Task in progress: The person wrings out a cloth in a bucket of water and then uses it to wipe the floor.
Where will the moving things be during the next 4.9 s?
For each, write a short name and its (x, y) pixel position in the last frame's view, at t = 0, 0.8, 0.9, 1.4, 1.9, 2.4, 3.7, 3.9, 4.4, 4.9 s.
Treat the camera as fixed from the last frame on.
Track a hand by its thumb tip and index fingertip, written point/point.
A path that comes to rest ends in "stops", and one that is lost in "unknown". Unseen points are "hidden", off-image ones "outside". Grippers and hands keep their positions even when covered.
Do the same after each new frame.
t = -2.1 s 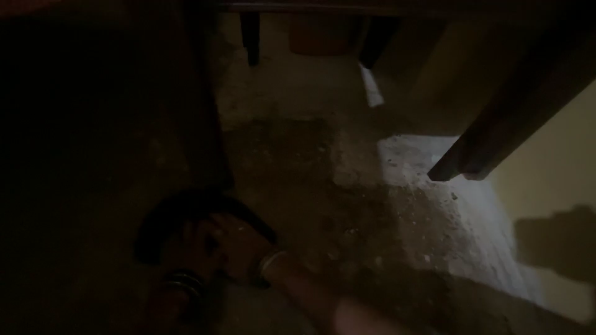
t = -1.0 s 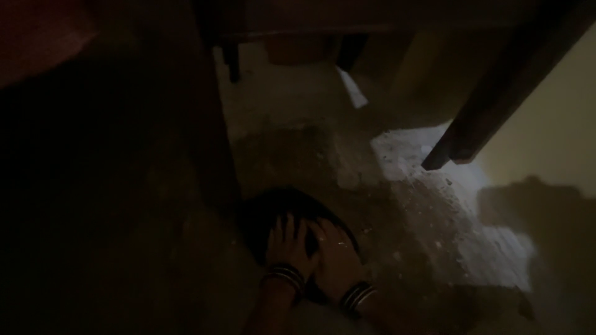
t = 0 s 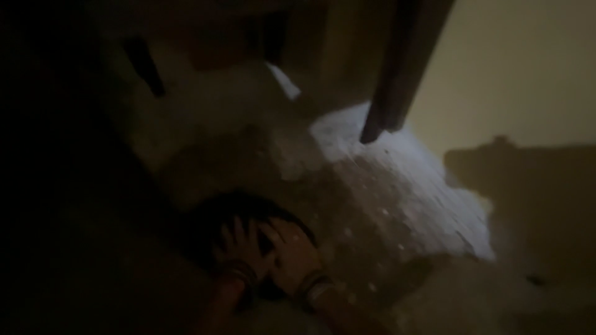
dark cleaning cloth: (250, 234) (325, 244) (305, 245) (268, 275) (303, 275) (223, 302) (292, 288) (301, 285) (404, 230) (427, 245)
left hand: (280, 250)/(251, 220) (352, 265)/(330, 233) (334, 265)/(311, 233) (306, 288)/(275, 257) (333, 294)/(303, 257) (258, 311)/(213, 293) (304, 334)/(278, 280) (310, 305)/(286, 247) (421, 243)/(399, 199) (452, 260)/(435, 216)
right hand: (271, 265)/(264, 228) (346, 273)/(346, 239) (331, 272)/(329, 238) (302, 293)/(290, 260) (328, 303)/(323, 250) (262, 323)/(238, 297) outside/(297, 310) (302, 321)/(295, 287) (423, 247)/(420, 219) (449, 264)/(452, 234)

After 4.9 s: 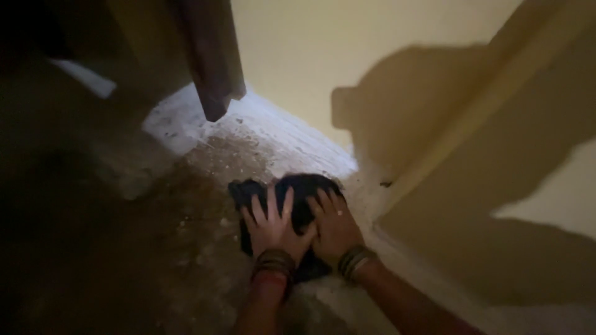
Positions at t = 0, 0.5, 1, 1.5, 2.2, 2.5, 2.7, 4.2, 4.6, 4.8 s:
dark cleaning cloth: (291, 219) (321, 210) (307, 250) (310, 249) (393, 282) (377, 285) (349, 286) outside outside outside
left hand: (316, 226)/(290, 186) (329, 217)/(322, 184) (316, 254)/(308, 220) (321, 252)/(305, 220) (408, 292)/(391, 256) (383, 288)/(367, 255) (353, 292)/(333, 260) (250, 330)/(235, 300) outside outside
right hand: (315, 229)/(312, 197) (328, 219)/(337, 199) (310, 280)/(323, 242) (326, 274)/(329, 240) (405, 305)/(415, 273) (380, 298)/(393, 270) (353, 309)/(362, 272) outside/(260, 305) outside/(165, 330) outside

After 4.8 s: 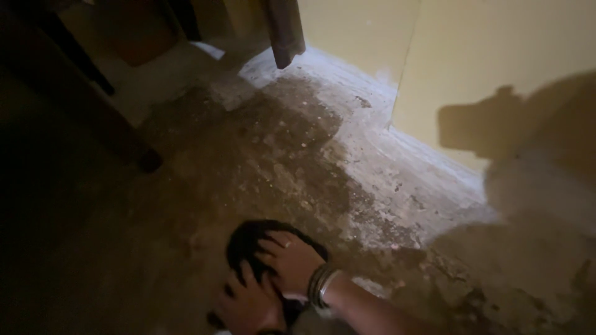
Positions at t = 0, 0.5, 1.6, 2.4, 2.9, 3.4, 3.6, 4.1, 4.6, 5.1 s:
dark cleaning cloth: (265, 265) (273, 246) (324, 250) (303, 190) (319, 247) (359, 229) (350, 143) (334, 177) (323, 166) (358, 220)
left hand: (266, 272)/(243, 263) (270, 238)/(249, 226) (332, 263)/(316, 237) (306, 187)/(295, 167) (321, 256)/(317, 224) (345, 213)/(337, 165) (337, 154)/(340, 118) (329, 183)/(313, 156) (329, 164)/(312, 144) (371, 225)/(350, 203)
right hand: (271, 277)/(259, 253) (275, 245)/(268, 221) (339, 264)/(331, 234) (310, 187)/(306, 165) (339, 252)/(331, 224) (369, 213)/(362, 185) (373, 155)/(382, 126) (351, 183)/(354, 153) (335, 164)/(328, 143) (382, 227)/(366, 201)

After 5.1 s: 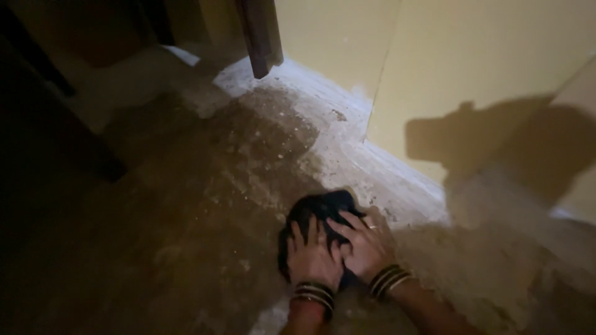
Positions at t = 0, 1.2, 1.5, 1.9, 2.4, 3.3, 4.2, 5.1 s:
dark cleaning cloth: (324, 237) (316, 200) (390, 218) (349, 239) (263, 271) (296, 258) (281, 265) (244, 285)
left hand: (336, 243)/(318, 221) (328, 208)/(298, 189) (392, 229)/(376, 206) (347, 246)/(333, 222) (254, 285)/(242, 261) (286, 265)/(282, 240) (285, 279)/(275, 254) (230, 311)/(220, 277)
right hand: (346, 244)/(332, 220) (332, 203)/(320, 173) (395, 227)/(404, 193) (366, 256)/(363, 218) (281, 272)/(259, 244) (308, 255)/(303, 224) (302, 263)/(282, 237) (259, 287)/(236, 262)

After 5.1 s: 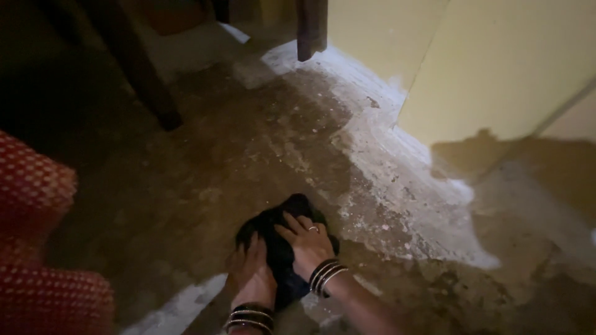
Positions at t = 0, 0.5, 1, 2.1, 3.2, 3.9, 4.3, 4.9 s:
dark cleaning cloth: (282, 248) (335, 222) (324, 234) (322, 185) (361, 157) (370, 163) (364, 177) (339, 173)
left hand: (265, 269)/(261, 237) (331, 240)/(326, 218) (307, 242)/(308, 217) (272, 168)/(277, 142) (322, 138)/(326, 110) (336, 137)/(340, 109) (319, 155)/(333, 123) (296, 171)/(293, 126)
right hand: (296, 253)/(278, 225) (359, 226)/(342, 198) (330, 239)/(327, 203) (320, 135)/(301, 129) (389, 123)/(362, 110) (395, 136)/(370, 115) (385, 145)/(348, 119) (332, 116)/(309, 113)

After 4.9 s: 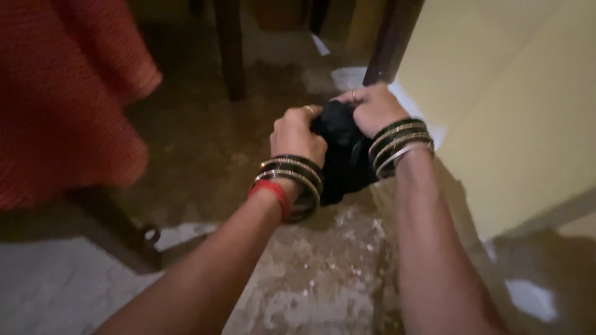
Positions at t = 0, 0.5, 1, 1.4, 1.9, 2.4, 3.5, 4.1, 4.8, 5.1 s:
dark cleaning cloth: (343, 154) (278, 143) outside outside outside outside hidden outside outside outside
left hand: (309, 134)/(319, 104) (207, 131)/(217, 88) outside outside outside outside outside outside outside outside
right hand: (353, 111)/(337, 105) (289, 81)/(257, 83) outside outside outside outside outside outside outside outside

